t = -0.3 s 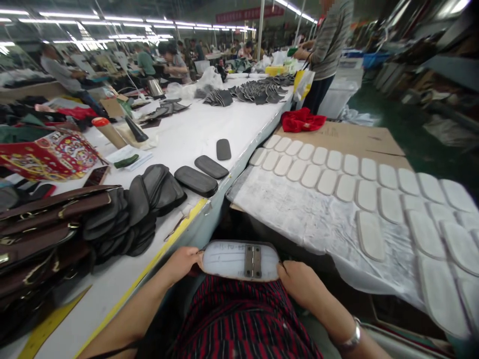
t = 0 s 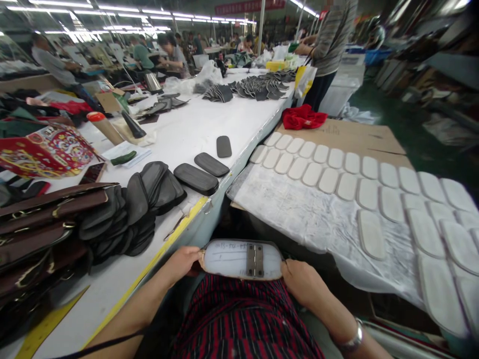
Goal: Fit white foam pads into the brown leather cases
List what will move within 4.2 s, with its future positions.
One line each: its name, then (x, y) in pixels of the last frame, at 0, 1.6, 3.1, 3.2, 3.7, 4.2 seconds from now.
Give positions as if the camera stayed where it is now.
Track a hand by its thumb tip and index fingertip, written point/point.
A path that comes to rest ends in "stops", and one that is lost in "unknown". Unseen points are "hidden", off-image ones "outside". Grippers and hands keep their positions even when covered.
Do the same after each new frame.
left hand: (205, 253)/(203, 263) (200, 256)/(202, 265) (204, 250)/(201, 262) (205, 251)/(202, 262) (214, 267)/(206, 265) unknown
right hand: (286, 269)/(285, 276) (288, 255)/(284, 270) (281, 261)/(282, 270) (282, 263)/(282, 270) (274, 277)/(278, 293) (281, 260)/(284, 273)

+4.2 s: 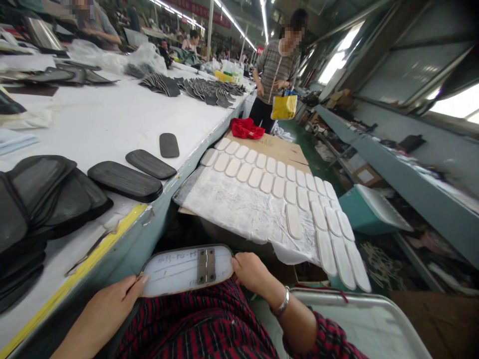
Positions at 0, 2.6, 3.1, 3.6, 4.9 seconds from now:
brown leather case with hinged plate: (187, 270) hidden hidden (207, 263) (190, 277)
white foam pad: (293, 220) (295, 219) (282, 224) (258, 232) (188, 272)
right hand: (233, 259)/(236, 270) (296, 225)/(299, 227) unknown

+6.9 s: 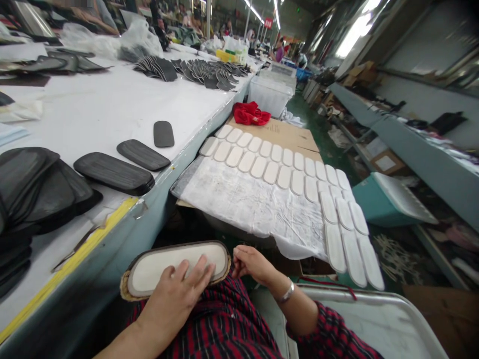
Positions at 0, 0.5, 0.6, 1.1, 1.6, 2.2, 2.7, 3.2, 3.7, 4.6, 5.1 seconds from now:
left hand: (194, 285)/(214, 267) (205, 296)/(215, 271) (205, 294)/(216, 271) (207, 299)/(216, 271) (207, 297)/(218, 271) (206, 302)/(219, 274) (209, 309)/(219, 274) (104, 267)/(109, 265) (133, 272)/(130, 271) (196, 253)/(207, 242) (175, 258)/(192, 233)
right hand: (232, 248)/(235, 261) (227, 262)/(233, 270) (232, 258)/(234, 269) (235, 259)/(240, 266) (232, 260)/(234, 267) (232, 262)/(233, 263) (223, 262)/(231, 264) (221, 259)/(230, 262) (221, 256)/(230, 260) (217, 251)/(209, 241) (212, 239)/(205, 241)

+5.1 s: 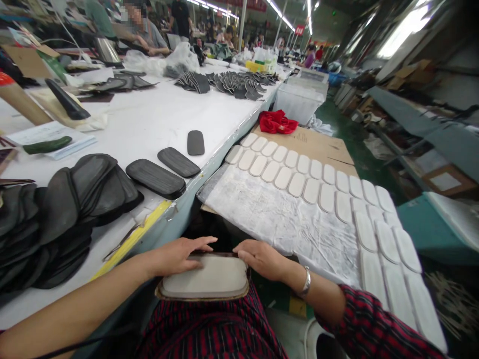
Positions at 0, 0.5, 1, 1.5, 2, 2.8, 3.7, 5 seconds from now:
brown leather case with hinged plate: (204, 280) (203, 281) (203, 281) (204, 280) (204, 280) (204, 276) (195, 272) (202, 273)
white foam pad: (204, 277) (204, 278) (203, 278) (205, 276) (204, 278) (204, 274) (191, 270) (202, 272)
left hand: (201, 266)/(218, 243) (187, 268)/(202, 257) (174, 267)/(189, 252) (173, 270)/(189, 254) (208, 316)/(218, 299) (210, 286)/(214, 263) (178, 282)/(156, 248) (184, 286)/(157, 254)
right hand: (238, 253)/(230, 253) (212, 251)/(206, 257) (198, 255)/(187, 256) (189, 254)/(184, 255) (239, 315)/(229, 306) (236, 290)/(229, 272) (184, 300)/(195, 246) (216, 286)/(211, 307)

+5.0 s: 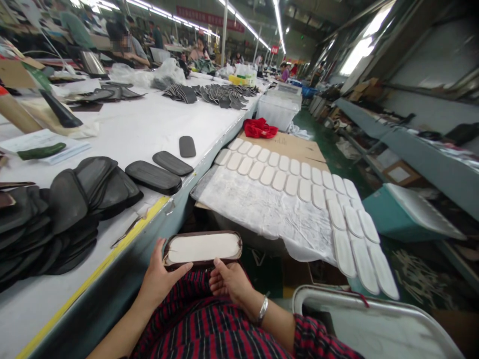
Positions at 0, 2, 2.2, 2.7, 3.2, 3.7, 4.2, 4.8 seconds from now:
brown leather case with hinged plate: (203, 249) hidden (201, 267) (204, 258) (202, 253) stops
white foam pad: (203, 248) hidden (201, 261) (200, 255) (202, 250) stops
yellow plastic notched tool: hidden outside outside (215, 242) (266, 253) (250, 243) (247, 245) (254, 254)
left hand: (188, 260)/(162, 237) outside outside (192, 284)/(203, 265) (229, 272)/(228, 231) (226, 265)/(232, 227) stops

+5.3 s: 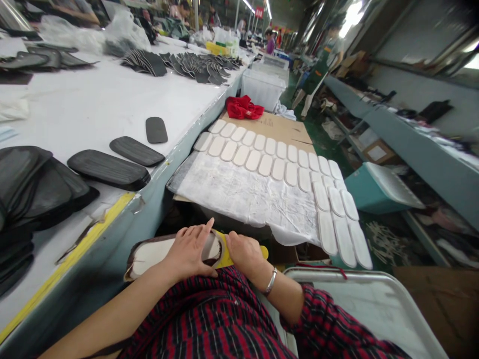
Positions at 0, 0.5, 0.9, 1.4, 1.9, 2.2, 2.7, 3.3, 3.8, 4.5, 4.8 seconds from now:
yellow plastic notched tool: (235, 251) (231, 245) (232, 247) (232, 235) (165, 230) (158, 230) (176, 235) (220, 294) (151, 315) (119, 310) (123, 309)
left hand: (213, 273)/(213, 220) (209, 268)/(214, 217) (207, 270)/(213, 217) (152, 265)/(139, 227) (104, 254)/(147, 238) (122, 253)/(144, 246) (141, 255)/(147, 239) (134, 290)/(138, 242) (102, 271)/(137, 243) (103, 234)/(149, 229) (110, 231)/(150, 230)
right hand: (227, 238)/(230, 243) (223, 233)/(227, 239) (225, 233)/(228, 239) (218, 223)/(223, 229) (141, 233)/(159, 229) (133, 243)/(150, 233) (150, 243)/(163, 239) (212, 287)/(210, 282) (131, 309)/(146, 305) (110, 294)/(123, 303) (121, 293)/(121, 307)

